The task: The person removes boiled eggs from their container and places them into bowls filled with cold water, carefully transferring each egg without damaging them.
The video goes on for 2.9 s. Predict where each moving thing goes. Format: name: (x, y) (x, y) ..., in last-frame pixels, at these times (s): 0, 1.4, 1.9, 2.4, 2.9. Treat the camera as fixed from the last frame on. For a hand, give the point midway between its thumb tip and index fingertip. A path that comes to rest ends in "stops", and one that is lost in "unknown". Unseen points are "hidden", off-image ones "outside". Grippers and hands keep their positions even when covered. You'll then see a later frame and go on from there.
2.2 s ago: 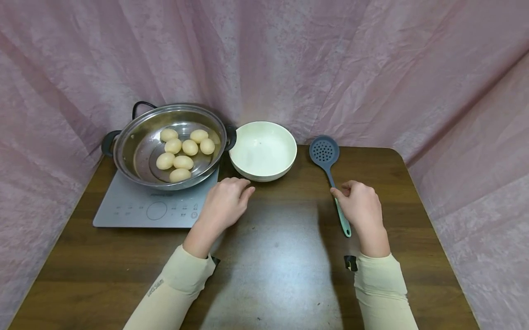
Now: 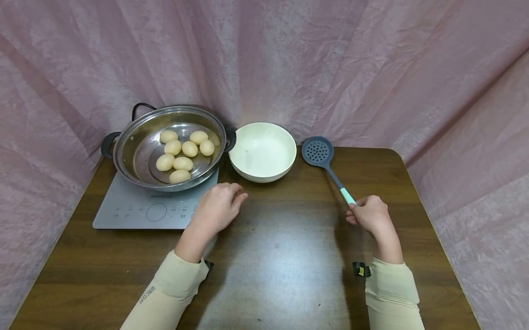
gray slotted spoon with mint handle: (333, 176) (301, 126) (283, 118) (263, 113) (251, 109)
left hand: (242, 193) (126, 133) (103, 127) (108, 137) (110, 143)
right hand: (347, 205) (338, 164) (321, 154) (303, 147) (289, 142)

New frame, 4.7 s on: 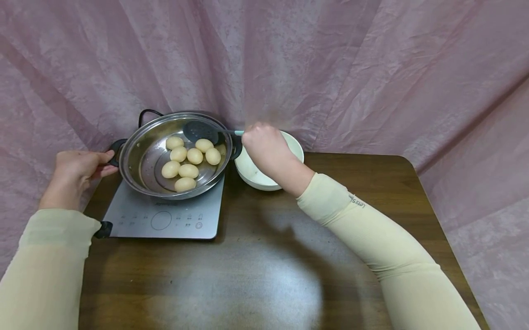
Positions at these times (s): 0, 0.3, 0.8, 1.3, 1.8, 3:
gray slotted spoon with mint handle: (225, 133) (228, 134) (227, 143) (220, 155) (217, 151) (223, 144)
pale boiled egg: (204, 145) (201, 146) (196, 151) (190, 164) (176, 157) (182, 148)
pale boiled egg: (195, 156) (195, 156) (188, 162) (178, 175) (170, 174) (183, 173)
pale boiled egg: (213, 156) (213, 156) (210, 163) (201, 176) stops
right hand: (253, 138) (256, 147) (260, 151) (255, 155) (254, 153) (262, 149)

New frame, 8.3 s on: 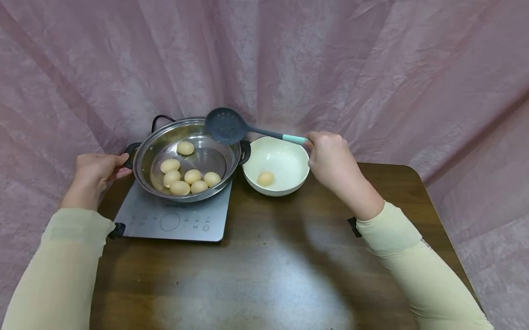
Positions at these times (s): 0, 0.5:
gray slotted spoon with mint handle: (260, 131) (237, 146)
right hand: (304, 146) (275, 156)

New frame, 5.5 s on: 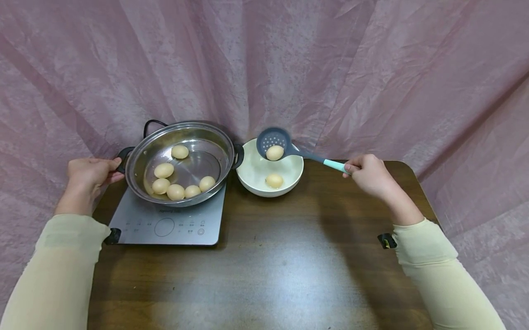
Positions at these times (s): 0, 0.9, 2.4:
gray slotted spoon with mint handle: (304, 154) (297, 164) (297, 155)
pale boiled egg: (274, 153) (269, 168) (258, 180)

